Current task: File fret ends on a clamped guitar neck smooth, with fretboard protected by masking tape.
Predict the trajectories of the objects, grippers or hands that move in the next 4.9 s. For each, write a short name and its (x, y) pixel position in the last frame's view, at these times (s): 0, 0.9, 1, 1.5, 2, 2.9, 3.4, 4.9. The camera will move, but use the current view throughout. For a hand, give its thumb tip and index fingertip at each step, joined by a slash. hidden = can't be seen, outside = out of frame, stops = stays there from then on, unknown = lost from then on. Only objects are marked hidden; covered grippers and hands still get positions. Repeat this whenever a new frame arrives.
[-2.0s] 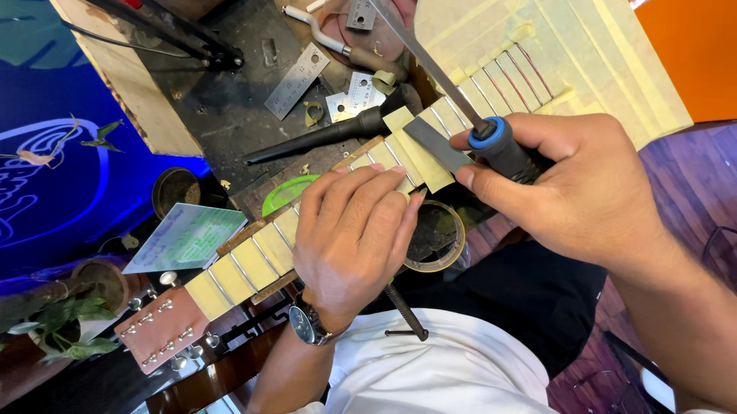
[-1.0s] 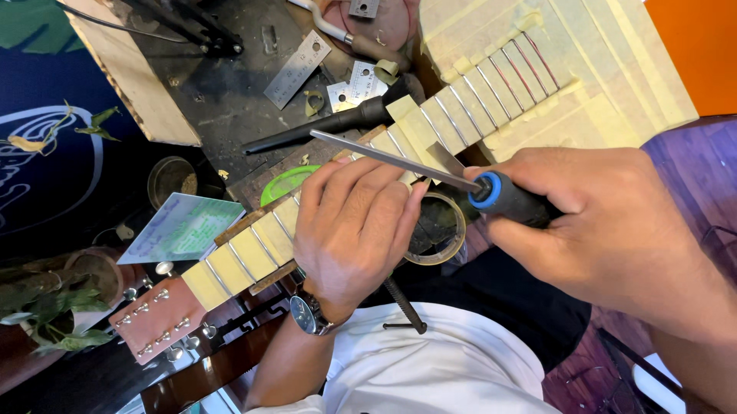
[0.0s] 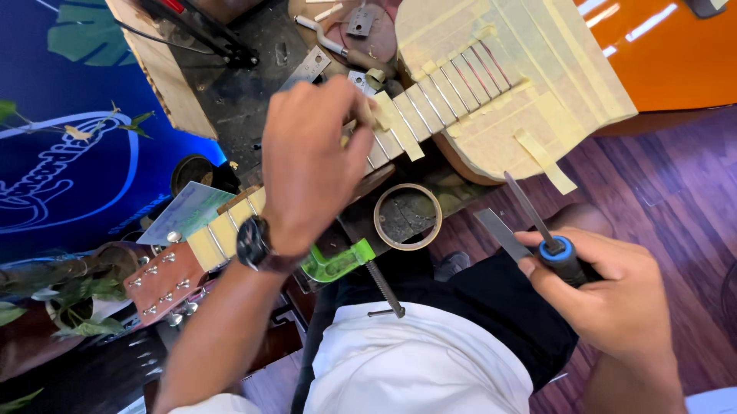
metal file with black and blue handle: (546, 236) (524, 240) (521, 240) (499, 229) (459, 207) (473, 197) (453, 197) (483, 197)
short flat steel strip: (502, 236) (485, 248) (483, 247) (472, 207) (450, 178) stops
left hand: (363, 114)/(363, 121) (386, 58)/(398, 44) (392, 100)/(379, 71) (413, 154)/(404, 92) (315, 157)/(291, 126) (390, 172)/(391, 161) (389, 169)/(394, 157) (365, 177)/(391, 171)
right hand: (528, 260)/(522, 240) (502, 268)/(499, 249) (501, 266)/(498, 247) (482, 229)/(492, 221) (465, 205)/(469, 190) (495, 247)/(499, 194) (487, 245)/(476, 200) (511, 252)/(512, 207)

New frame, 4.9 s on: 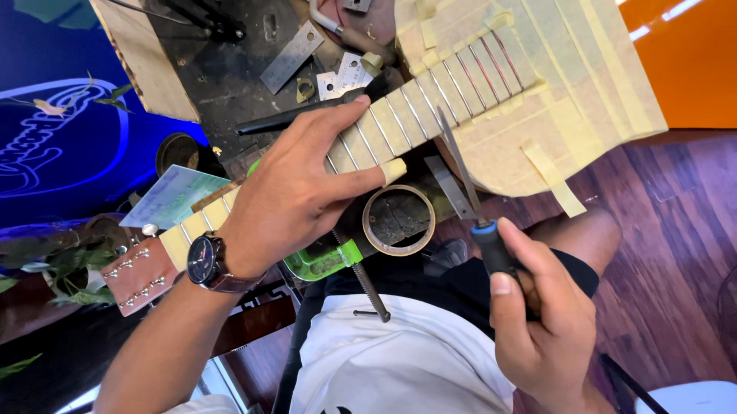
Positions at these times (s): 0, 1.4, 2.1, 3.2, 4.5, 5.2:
metal file with black and blue handle: (477, 214) (421, 172) (451, 226) (462, 211) (468, 211) (488, 187)
left hand: (351, 183)/(378, 181) (372, 178)/(383, 172) (372, 177)/(386, 168) (375, 172)/(403, 153) (362, 171)/(402, 155) (358, 168)/(391, 163)
right hand: (502, 276)/(507, 228) (451, 234)/(448, 183) (481, 278)/(470, 228) (499, 271)/(494, 218) (507, 263)/(495, 214) (513, 247)/(512, 196)

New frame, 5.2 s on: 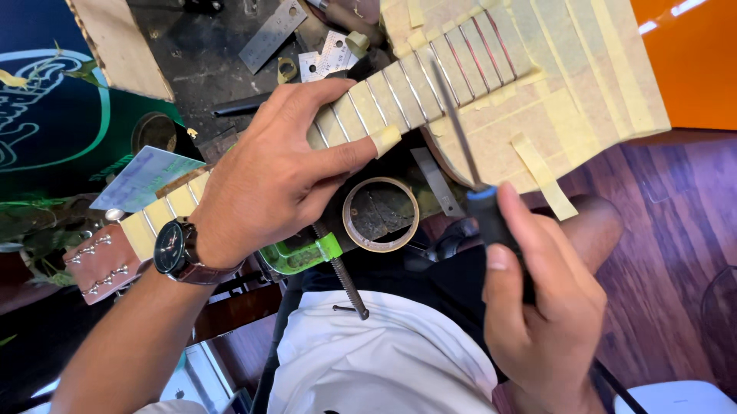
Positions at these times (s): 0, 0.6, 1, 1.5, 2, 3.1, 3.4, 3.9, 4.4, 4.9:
metal file with black and blue handle: (474, 178) (446, 213) (447, 220) (449, 216) (458, 199) (451, 214) (454, 223) (417, 154) (410, 137) (439, 193)
left hand: (334, 152)/(370, 148) (344, 158)/(380, 140) (342, 158)/(380, 140) (343, 156)/(379, 139) (344, 155)/(379, 139) (336, 162)/(381, 140) (341, 159)/(378, 133) (337, 163)/(372, 138) (345, 164)/(378, 134) (344, 169)/(375, 140)
right hand: (497, 245)/(499, 190) (461, 266)/(459, 230) (470, 273)/(450, 236) (478, 279)/(452, 236) (470, 257)/(484, 216) (475, 276)/(456, 236) (477, 281)/(457, 240) (444, 225)/(423, 177) (438, 218)/(414, 158) (463, 252)/(437, 201)

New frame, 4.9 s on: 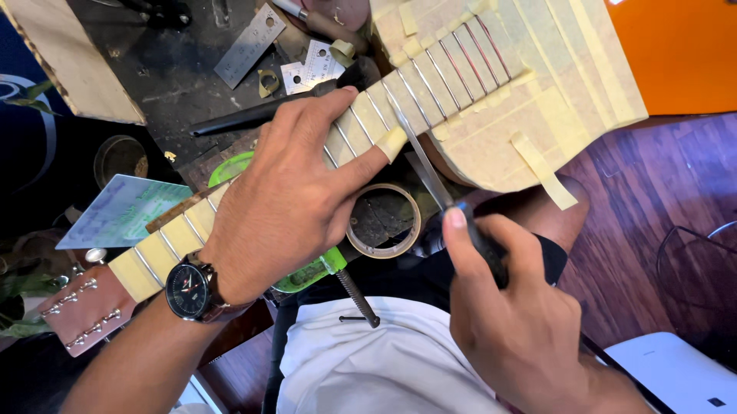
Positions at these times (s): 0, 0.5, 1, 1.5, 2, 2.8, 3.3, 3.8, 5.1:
metal file with black and blue handle: (444, 198) (503, 182) (451, 217) (430, 176) (437, 194) (429, 186) (454, 214) (443, 205) (452, 208)
right hand: (473, 253)/(446, 207) (513, 242)/(531, 199) (474, 269)/(468, 235) (459, 234)/(461, 189) (460, 251)/(464, 206) (457, 239)/(457, 190) (479, 267)/(483, 221) (474, 261)/(460, 222) (481, 270)/(465, 222)

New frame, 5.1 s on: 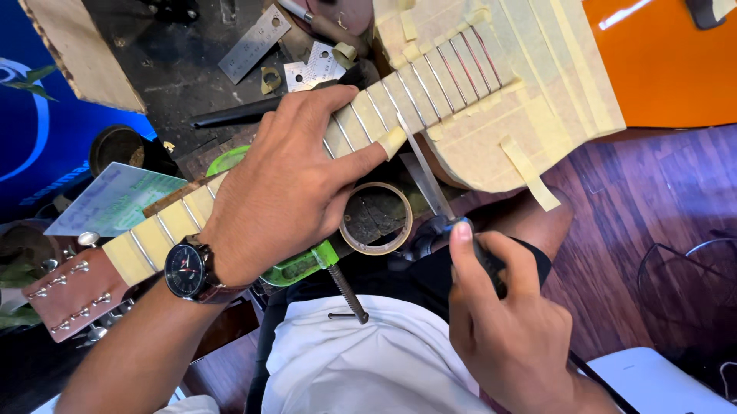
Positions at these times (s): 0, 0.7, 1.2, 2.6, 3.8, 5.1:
metal file with black and blue handle: (443, 207) (403, 132) (446, 191) (409, 139) (447, 215) (442, 212)
left hand: (343, 178)/(380, 148) (350, 165)/(371, 139) (347, 171)/(384, 152) (341, 170)/(369, 146) (324, 177)/(373, 159) (336, 171)/(376, 150)
right hand: (469, 267)/(455, 220) (421, 200)/(416, 142) (481, 242)/(480, 194) (432, 202)/(423, 154) (478, 267)/(468, 225) (459, 259)/(451, 220)

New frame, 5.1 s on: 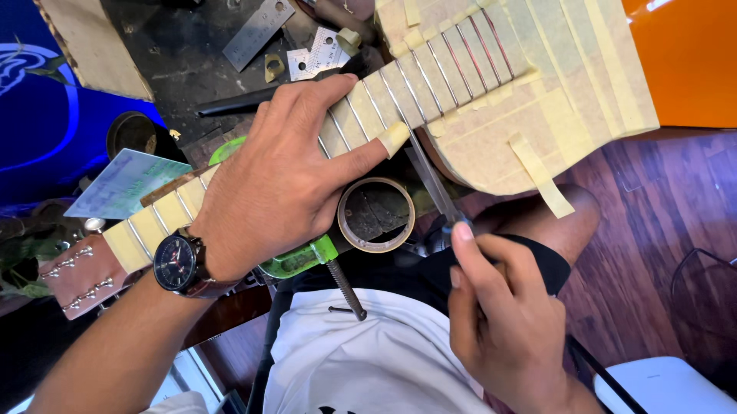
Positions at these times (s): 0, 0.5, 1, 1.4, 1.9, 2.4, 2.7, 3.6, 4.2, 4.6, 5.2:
metal file with black and blue handle: (448, 213) (464, 190) (438, 209) (424, 170) (419, 181) (441, 215) (423, 167) (412, 146) (459, 170) (448, 206) (479, 184)
left hand: (337, 165)/(379, 145) (340, 158)/(373, 148) (334, 159)/(375, 142) (331, 162)/(374, 143) (342, 159)/(364, 154) (333, 158)/(374, 143) (343, 157)/(377, 138) (343, 159)/(371, 138) (338, 164)/(376, 147) (346, 159)/(380, 139) (350, 152)/(359, 125)
right hand: (464, 263)/(456, 223) (483, 246)/(482, 204) (457, 265)/(455, 230) (443, 232)/(437, 189) (443, 245)/(429, 204) (468, 271)/(446, 238) (442, 232)/(441, 188) (428, 213)/(435, 156) (480, 230)/(484, 176) (476, 264)/(477, 217) (496, 247)/(510, 198)

